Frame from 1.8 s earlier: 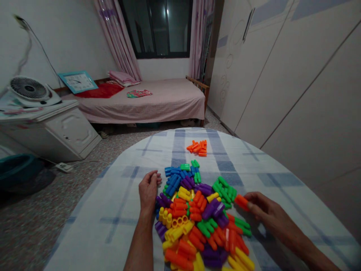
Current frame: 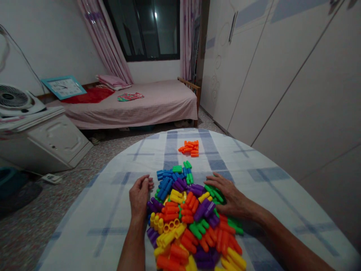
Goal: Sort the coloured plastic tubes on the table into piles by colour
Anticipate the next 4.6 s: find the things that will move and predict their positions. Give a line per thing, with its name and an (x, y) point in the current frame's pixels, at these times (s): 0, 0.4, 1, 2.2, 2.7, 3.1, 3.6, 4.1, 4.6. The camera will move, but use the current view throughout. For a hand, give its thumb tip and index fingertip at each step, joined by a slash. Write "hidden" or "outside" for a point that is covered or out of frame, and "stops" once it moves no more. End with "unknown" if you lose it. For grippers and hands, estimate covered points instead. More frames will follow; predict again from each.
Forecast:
bunch of green tubes: (214, 193) (216, 192) (222, 180) (238, 173) stops
green tube piece: (190, 179) (190, 179) (190, 179) (190, 179) (190, 178) (195, 180) (175, 163) (140, 179) (143, 177)
blue tube piece: (187, 172) (187, 172) (187, 172) (187, 172) (188, 170) (200, 173) (183, 159) (161, 171) (161, 173)
green tube piece: (187, 165) (187, 165) (187, 165) (187, 165) (196, 169) (204, 172) (205, 172) (207, 173) (199, 173)
left hand: (149, 178)/(150, 176) (149, 178)/(150, 176) (149, 178)/(150, 176) (149, 178)/(150, 176) (150, 178)/(150, 175) (149, 178)/(150, 175) (147, 175)/(148, 172) (138, 176)/(140, 177) (143, 175)/(143, 173)
right hand: (216, 206)/(206, 184) (215, 204)/(208, 186) (222, 185)/(218, 174) (217, 182)/(211, 171) (188, 183)/(183, 165) (199, 177)/(196, 173) (181, 161)/(179, 161) (161, 173)/(159, 171) (197, 173)/(194, 169)

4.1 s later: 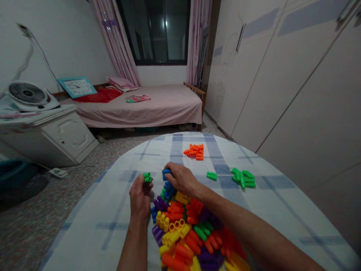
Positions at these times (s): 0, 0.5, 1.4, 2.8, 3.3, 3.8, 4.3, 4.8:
green tube piece: (147, 178) (150, 176) (160, 175) (216, 155) hidden hidden hidden hidden
green tube piece: (212, 176) (204, 176) hidden (221, 166) hidden hidden hidden hidden
green tube piece: (182, 171) (182, 171) (182, 171) (220, 152) hidden hidden hidden hidden
left hand: (145, 175)/(147, 176) (150, 174)/(149, 173) (159, 176)/(157, 171) (153, 175)/(154, 173) (149, 176)/(149, 175) (150, 176)/(150, 175) (151, 176)/(152, 175) (160, 180)/(162, 180)
right hand: (167, 173)/(165, 171) (201, 176)/(198, 172) (182, 174)/(183, 172) (213, 153)/(210, 151) (249, 167)/(245, 165) (255, 168)/(250, 164) (244, 194)/(236, 192) (243, 196)/(235, 193)

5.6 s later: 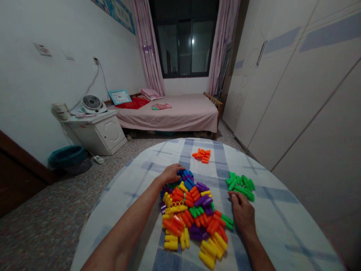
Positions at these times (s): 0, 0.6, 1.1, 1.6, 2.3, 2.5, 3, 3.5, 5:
bunch of blue tubes: (176, 177) (154, 182) (158, 180) (159, 176) (148, 177) stops
small bunch of blue tubes: (188, 175) (188, 175) (188, 175) (188, 175) (188, 175) (188, 176) (175, 170) (163, 169) (156, 169)
blue tube piece: (190, 184) (190, 184) (190, 184) (190, 184) (190, 184) (190, 184) (190, 184) (190, 184) (176, 166)
left hand: (179, 178)/(185, 169) (154, 176)/(156, 174) (161, 184)/(162, 174) (162, 179)/(163, 177) (171, 173)/(176, 165) (180, 176)/(194, 175) (174, 177)/(176, 168) (163, 173)/(165, 167) (179, 168)/(180, 166)

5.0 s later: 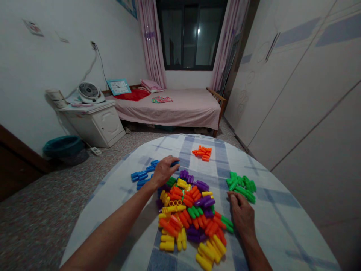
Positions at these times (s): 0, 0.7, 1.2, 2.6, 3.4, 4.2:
bunch of blue tubes: (140, 178) (148, 178) (157, 168) (152, 168) stops
small bunch of blue tubes: (153, 165) (153, 165) (164, 160) stops
bunch of purple tubes: (163, 190) (163, 190) (163, 190) (157, 188) (156, 194) (156, 205)
left hand: (178, 166)/(179, 163) (154, 181)/(147, 165) (160, 171)/(159, 163) (158, 175)/(159, 171) (158, 176)/(162, 172) (159, 211)/(161, 207)

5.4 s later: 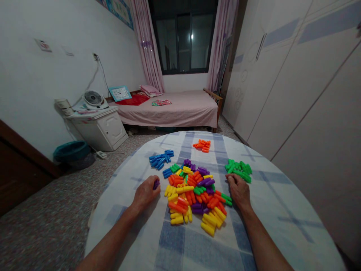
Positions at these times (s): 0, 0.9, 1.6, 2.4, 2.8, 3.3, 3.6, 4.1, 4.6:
bunch of blue tubes: (158, 161) (158, 161) (158, 161) (158, 161) (158, 161) (158, 161) (158, 161) (165, 156) (166, 155)
small bunch of blue tubes: (169, 154) (169, 154) (169, 154) (169, 154) (169, 154) (169, 154) (169, 154) (174, 151) (178, 149)
bunch of purple tubes: (156, 184) (144, 188) stops
small bunch of purple tubes: (189, 164) (191, 164) (199, 165) (148, 171) (144, 180) stops
left hand: (159, 186)/(160, 183) (195, 170)/(193, 159) (195, 169)/(202, 165) (153, 172)/(154, 165) (149, 182)/(150, 177) (163, 182)/(166, 174) (158, 170)/(155, 160) (166, 164)/(162, 154) (171, 171)/(171, 166)

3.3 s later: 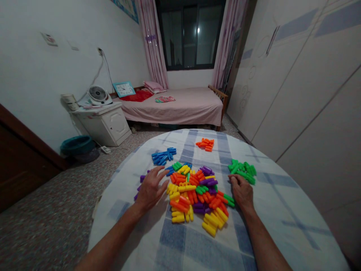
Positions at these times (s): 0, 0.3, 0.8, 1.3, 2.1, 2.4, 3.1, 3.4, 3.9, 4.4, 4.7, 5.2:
bunch of blue tubes: (160, 158) (160, 158) (168, 154) (168, 153) (168, 153) (168, 153) (168, 153) (168, 153) (173, 151) stops
small bunch of blue tubes: (171, 151) (171, 151) (176, 149) (180, 148) stops
bunch of purple tubes: (140, 189) (140, 189) (140, 189) (140, 189) (140, 189) (154, 182) (162, 182) (158, 182) stops
small bunch of purple tubes: (144, 178) (144, 178) (144, 178) (144, 178) (144, 178) (152, 176) (161, 171) stops
left hand: (165, 180)/(167, 172) (160, 168)/(157, 157) (168, 162)/(164, 151) (172, 170)/(173, 165) (169, 171)/(168, 165) (157, 176)/(156, 170) (167, 190)/(166, 175) (163, 163)/(158, 155) (175, 157)/(169, 149) (188, 164)/(188, 160) (187, 174)/(187, 169) (187, 174)/(191, 172)
right hand: (233, 177)/(228, 177) (233, 178)/(228, 177) (232, 177)/(228, 177) (233, 178)/(228, 177) (232, 178)/(227, 177) (232, 178)/(227, 177) (233, 178)/(228, 177) (233, 178)/(228, 177) (232, 177)/(228, 178) (232, 178)/(228, 178) (232, 178)/(227, 178) (224, 177)/(220, 175)

